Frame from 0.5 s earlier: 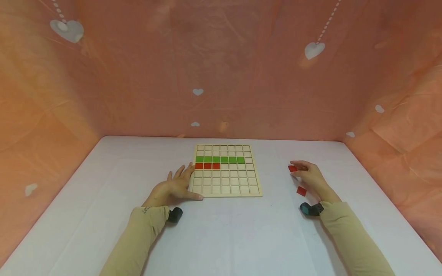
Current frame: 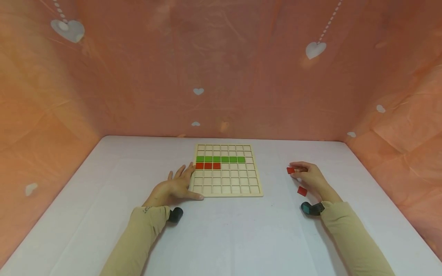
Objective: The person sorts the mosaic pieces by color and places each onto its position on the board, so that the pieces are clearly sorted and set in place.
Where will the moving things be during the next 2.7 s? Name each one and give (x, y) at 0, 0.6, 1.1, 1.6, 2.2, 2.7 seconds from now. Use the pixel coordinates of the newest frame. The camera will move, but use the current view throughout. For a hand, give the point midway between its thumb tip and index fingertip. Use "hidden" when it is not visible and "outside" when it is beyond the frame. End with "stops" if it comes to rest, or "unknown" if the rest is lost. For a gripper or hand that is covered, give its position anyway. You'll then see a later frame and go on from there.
red square mosaic tile: (291, 170) (287, 170) (284, 167) (277, 165) (265, 166) (255, 165)
right hand: (289, 169) (285, 170) (282, 167) (276, 166) (263, 166) (254, 166)

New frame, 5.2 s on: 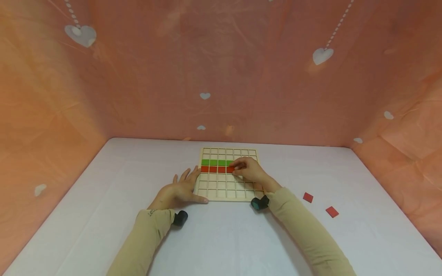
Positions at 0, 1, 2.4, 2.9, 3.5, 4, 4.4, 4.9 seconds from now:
right hand: (229, 169) (242, 171) (263, 176) (272, 177) (283, 178) (290, 180) (294, 182) (301, 186)

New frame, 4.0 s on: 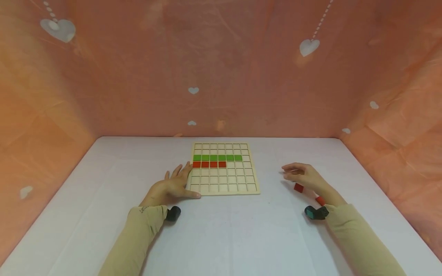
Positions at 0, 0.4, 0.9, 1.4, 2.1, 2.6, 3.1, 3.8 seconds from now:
red square mosaic tile: (298, 187) (298, 187) (298, 187) (298, 187) (297, 185) (293, 179) (283, 176) (275, 174)
right hand: (281, 172) (285, 175) (292, 178) (295, 187) (295, 186) (289, 179) (279, 177) (271, 175)

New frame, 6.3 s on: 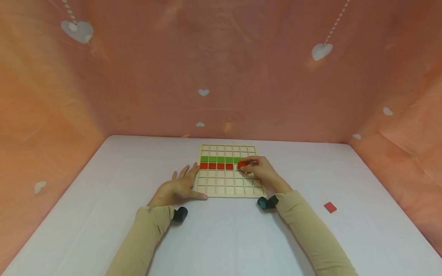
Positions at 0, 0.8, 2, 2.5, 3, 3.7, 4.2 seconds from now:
right hand: (237, 165) (235, 165) (253, 166) (263, 170) (273, 174) (293, 181) (301, 188)

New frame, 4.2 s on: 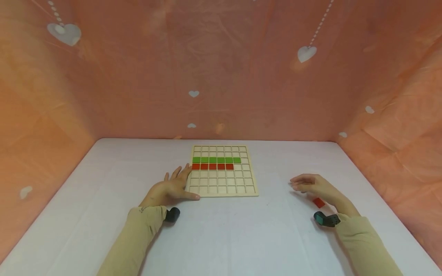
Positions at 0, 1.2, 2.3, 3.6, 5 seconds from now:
red square mosaic tile: (319, 202) (319, 202) (315, 198) (299, 187) (271, 175)
right hand: (290, 186) (312, 200) (309, 200) (293, 188) (267, 175)

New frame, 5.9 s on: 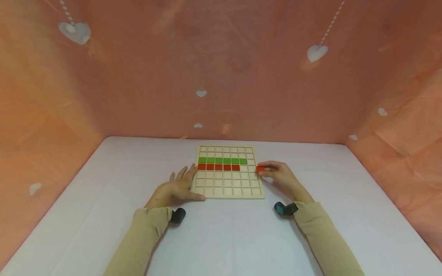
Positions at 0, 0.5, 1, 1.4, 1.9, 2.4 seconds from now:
red square mosaic tile: (260, 169) (253, 166) (248, 166) (245, 166) stops
right hand: (256, 170) (249, 167) (243, 168) stops

